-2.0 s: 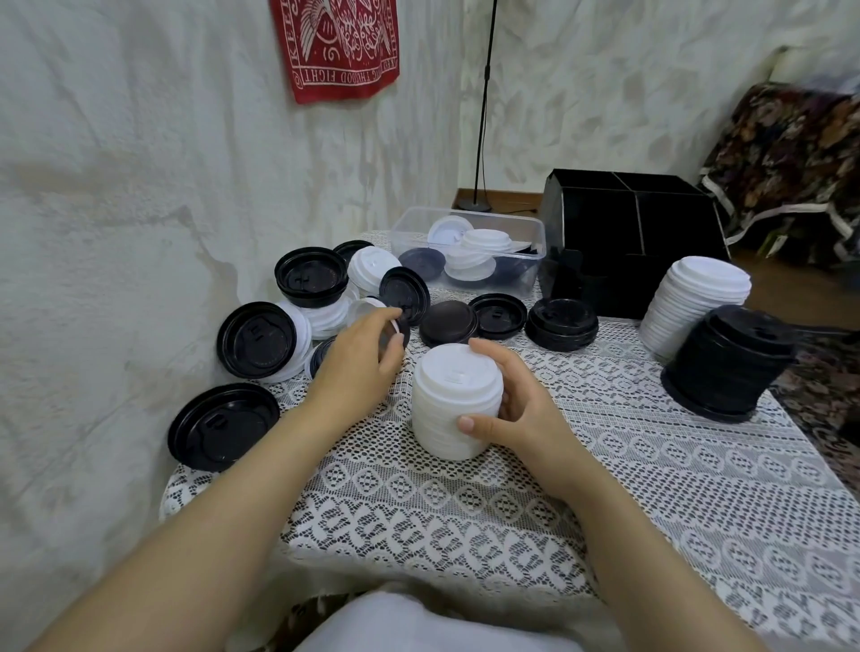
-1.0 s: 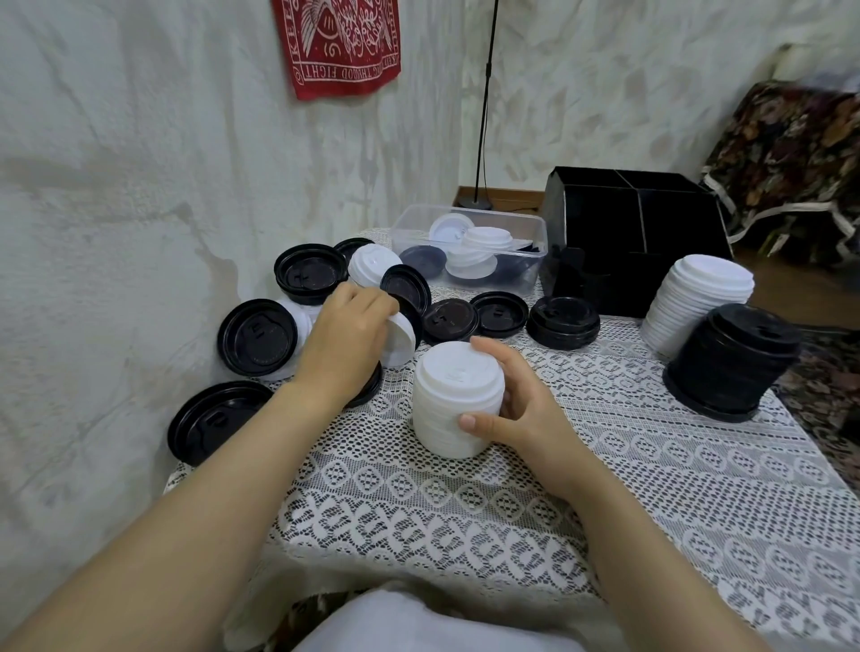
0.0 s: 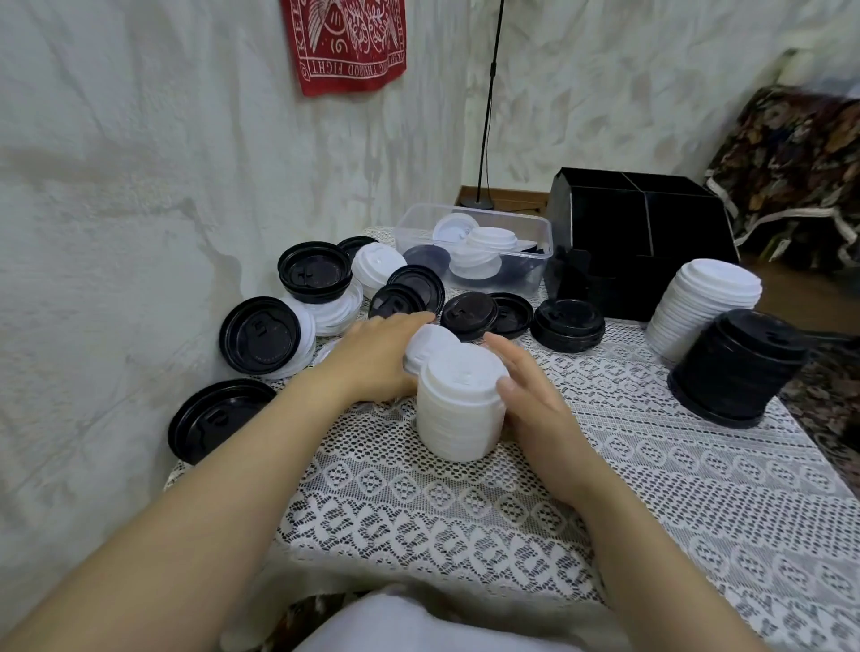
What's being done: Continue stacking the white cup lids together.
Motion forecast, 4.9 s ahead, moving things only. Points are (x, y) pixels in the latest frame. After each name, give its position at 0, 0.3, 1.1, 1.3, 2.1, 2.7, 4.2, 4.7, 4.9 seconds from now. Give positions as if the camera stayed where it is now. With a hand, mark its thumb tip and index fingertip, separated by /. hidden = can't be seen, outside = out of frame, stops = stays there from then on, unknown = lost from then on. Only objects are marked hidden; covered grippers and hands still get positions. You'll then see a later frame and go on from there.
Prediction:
white cup lid: (430, 348) (442, 323) (451, 299) (455, 302) (510, 278) (479, 364) (472, 374) stops
left hand: (432, 375)/(440, 321) (454, 355)/(435, 287) (430, 321)/(424, 275) (427, 323)/(425, 275) (426, 312)/(435, 299) (438, 339)/(443, 328) (427, 313)/(433, 321) (425, 315)/(435, 308) (403, 285)/(412, 274)
right hand: (485, 383)/(474, 339) (497, 326)/(485, 305) (439, 324)/(459, 281) (441, 329)/(462, 285) (487, 301)/(511, 256) (454, 411)/(450, 348) (495, 310)/(500, 264) (451, 363)/(460, 306) (447, 346)/(451, 285)

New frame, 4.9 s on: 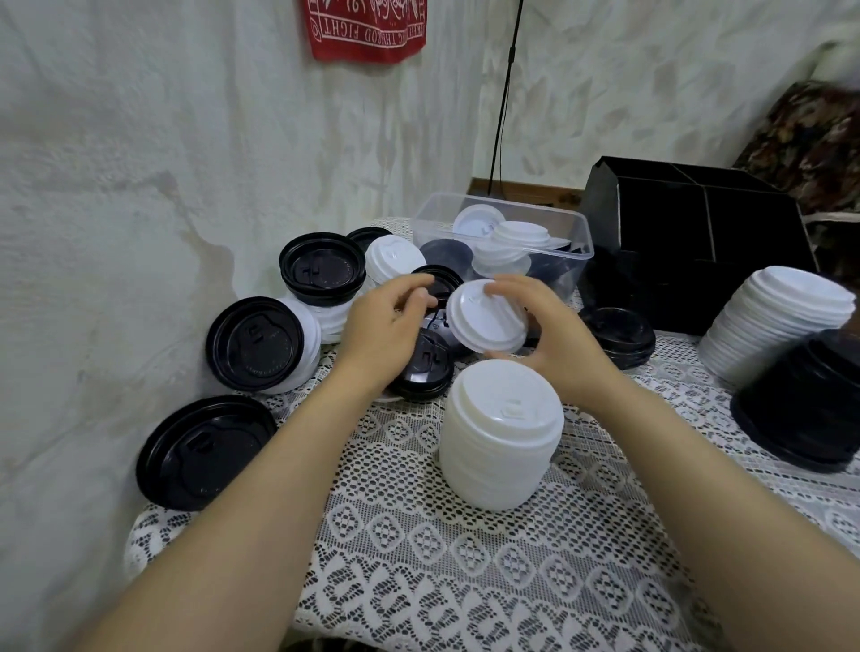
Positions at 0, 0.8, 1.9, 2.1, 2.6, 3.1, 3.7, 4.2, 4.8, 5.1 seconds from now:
stack of white cup lids: (500, 434) (500, 434) (511, 422) (509, 410) (517, 409) (512, 403) (528, 393) stops
white cup lid: (486, 317) (464, 293) (503, 345) (514, 354) (525, 370) (521, 369) (539, 360) stops
white cup lid: hidden hidden (385, 366) (385, 366) (385, 366) (396, 349) (406, 335) (452, 362) (445, 387) (440, 353)
left hand: (424, 287)/(435, 274) (467, 331)/(451, 266) (527, 386)/(506, 310) (526, 404)/(518, 320) (544, 418)/(538, 337) (401, 322)/(420, 286) (388, 322)/(382, 297) (428, 374)/(437, 353) (443, 418)/(455, 359) (433, 384)/(444, 320)
right hand: (475, 361)/(481, 288) (497, 323)/(498, 263) (513, 460)/(511, 346) (511, 449)/(510, 336) (550, 407)/(538, 296) (495, 466)/(512, 354) (506, 441)/(532, 343) (509, 434)/(536, 341) stops

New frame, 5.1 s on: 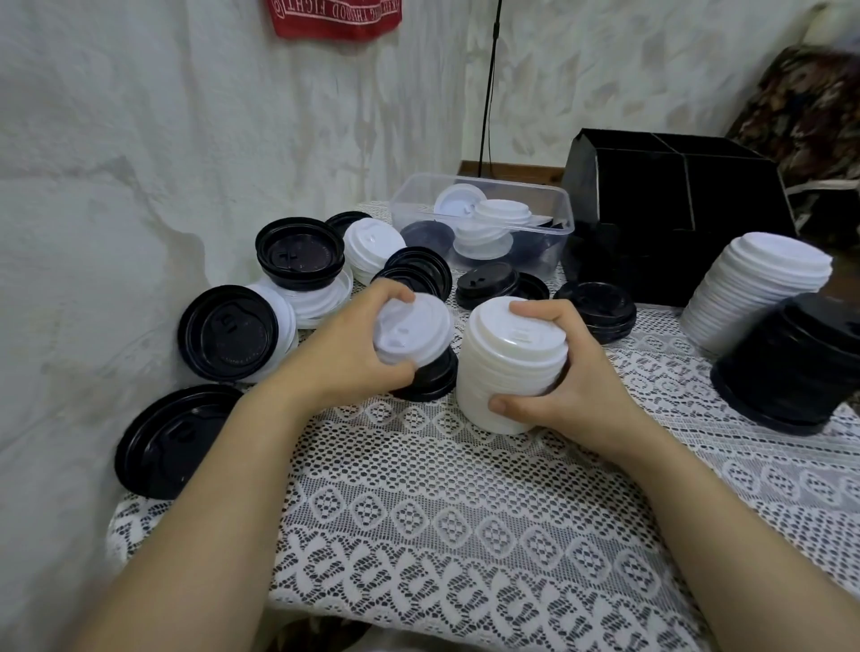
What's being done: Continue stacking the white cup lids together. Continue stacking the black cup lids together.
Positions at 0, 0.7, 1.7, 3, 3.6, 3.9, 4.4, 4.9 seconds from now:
stack of white cup lids: (511, 364) (516, 368) (525, 362) (571, 341) (673, 352) (694, 347) (704, 336) (705, 336)
white cup lid: (413, 331) (522, 331) (526, 332) (579, 307) (683, 317) (697, 314) (709, 301) (714, 302)
left hand: (412, 364)/(419, 299) (541, 366)/(512, 305) (519, 388)/(527, 311) (486, 349)/(496, 307) (490, 376)/(509, 361) (498, 379)/(511, 367) stops
right hand: (490, 410)/(510, 314) (492, 412)/(525, 289) (490, 438)/(516, 321) (536, 397)/(581, 295) (625, 401)/(678, 306) (631, 396)/(697, 296) (640, 379)/(776, 282) (665, 351)/(740, 274)

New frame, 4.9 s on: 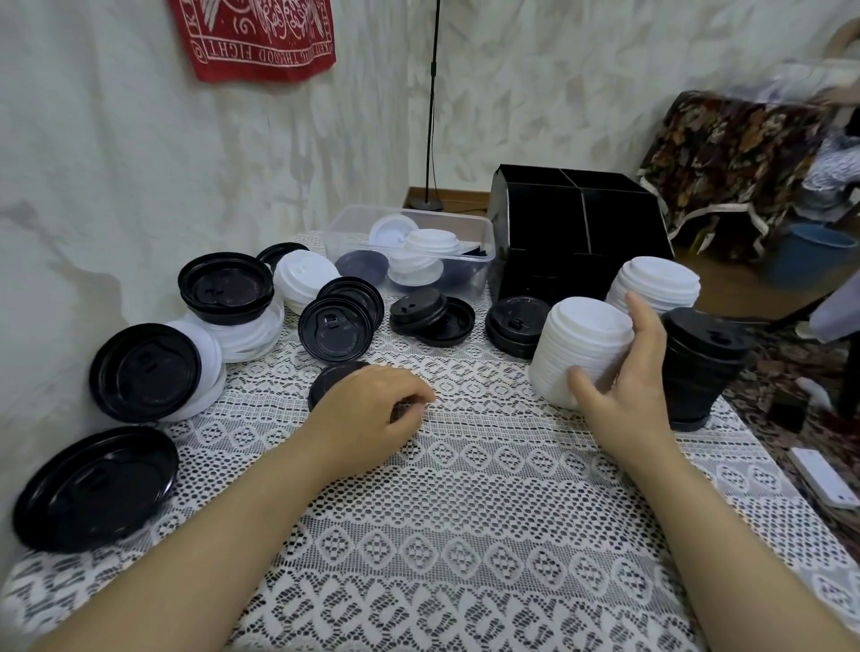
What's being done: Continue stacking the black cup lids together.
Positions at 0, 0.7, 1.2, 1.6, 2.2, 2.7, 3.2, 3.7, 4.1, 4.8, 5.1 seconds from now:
short stack of black cup lids: (519, 321) (513, 327) (510, 331) (507, 328) (463, 343) (437, 424) (444, 421) (444, 421) (444, 421) (444, 421) (447, 428)
black cup lid: hidden hidden hidden hidden hidden (503, 330) (503, 330) (500, 340) (497, 346) (469, 363) (456, 375)
black cup lid: (343, 387) (343, 387) (362, 391) (372, 395) (365, 383) (366, 385) (365, 385) (367, 385) (365, 385) (348, 376) (348, 376)
left hand: (426, 398)/(439, 390) (428, 400)/(439, 396) (399, 392)/(406, 357) (398, 417)/(400, 350) (394, 398)/(387, 336) (394, 400)/(387, 341) (395, 399)/(387, 343) (397, 399)/(389, 343) (396, 398)/(390, 344) (407, 387)/(416, 347) (443, 461)/(459, 369)
right hand: (570, 364)/(624, 294) (467, 332)/(472, 292) (497, 366)/(501, 323) (494, 359)/(490, 292) (459, 398)/(431, 311) (416, 471)/(406, 364) (458, 361)/(480, 311) (472, 347)/(486, 303) (460, 355)/(481, 325) (427, 346)/(481, 347) (450, 361)/(431, 350)

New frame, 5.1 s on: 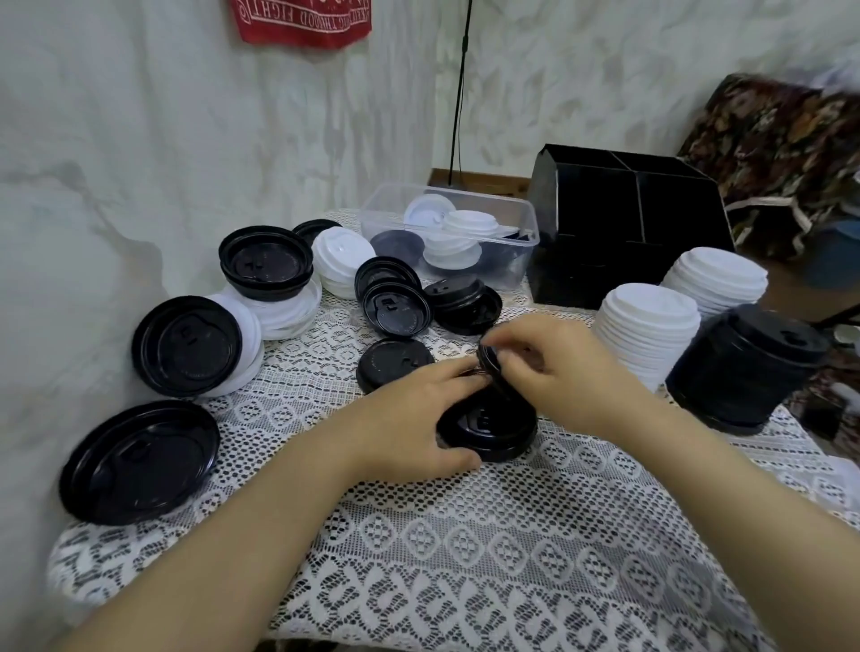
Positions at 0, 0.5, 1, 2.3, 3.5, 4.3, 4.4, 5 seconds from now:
short stack of black cup lids: (488, 419) (481, 430) (487, 433) (483, 429) (475, 431) (482, 432) stops
black cup lid: (503, 366) (513, 350) (510, 350) (528, 327) (486, 404) stops
left hand: (486, 453)/(505, 359) (479, 473)/(496, 376) (494, 486)/(500, 394) (486, 478)/(503, 385) (476, 474)/(485, 332) (486, 447)/(483, 375) stops
right hand: (497, 350)/(476, 337) (498, 479)/(481, 413) (498, 377)/(492, 316) (504, 357)/(525, 296) (467, 449)/(458, 349) (492, 389)/(491, 326) (512, 354)/(513, 298) (500, 376)/(504, 318)

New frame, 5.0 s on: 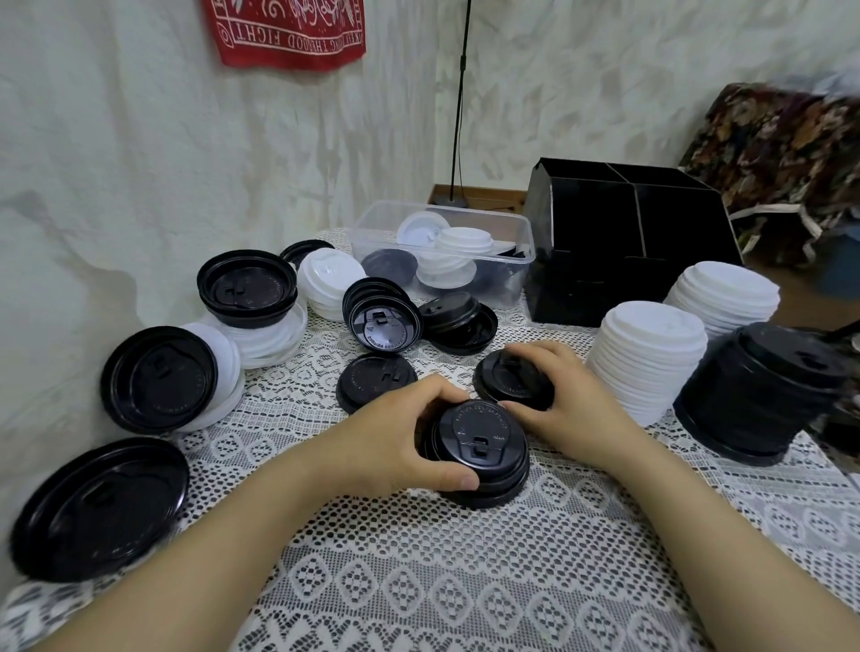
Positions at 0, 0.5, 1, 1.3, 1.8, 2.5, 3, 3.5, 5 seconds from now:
black cup lid: (512, 380) (510, 380) (512, 384) (511, 384) (509, 382) (480, 431) (478, 432) (475, 432) hidden
black cup lid: (376, 382) (376, 382) (376, 382) (376, 382) (376, 382) (376, 382) (376, 382) (388, 380) (476, 428)
left hand: (477, 483)/(475, 404) (481, 482)/(477, 406) (479, 482)/(476, 406) (479, 482)/(477, 408) (478, 481)/(477, 408) (469, 487)/(468, 355) (414, 382)/(428, 345) (420, 399)/(376, 338) (469, 460)/(478, 387)
right hand: (496, 402)/(500, 339) (503, 398)/(503, 330) (512, 394)/(498, 329) (509, 387)/(504, 325) (499, 402)/(494, 343) (475, 468)/(447, 396) (471, 472)/(440, 401) (474, 480)/(455, 389) (505, 477)/(474, 382)

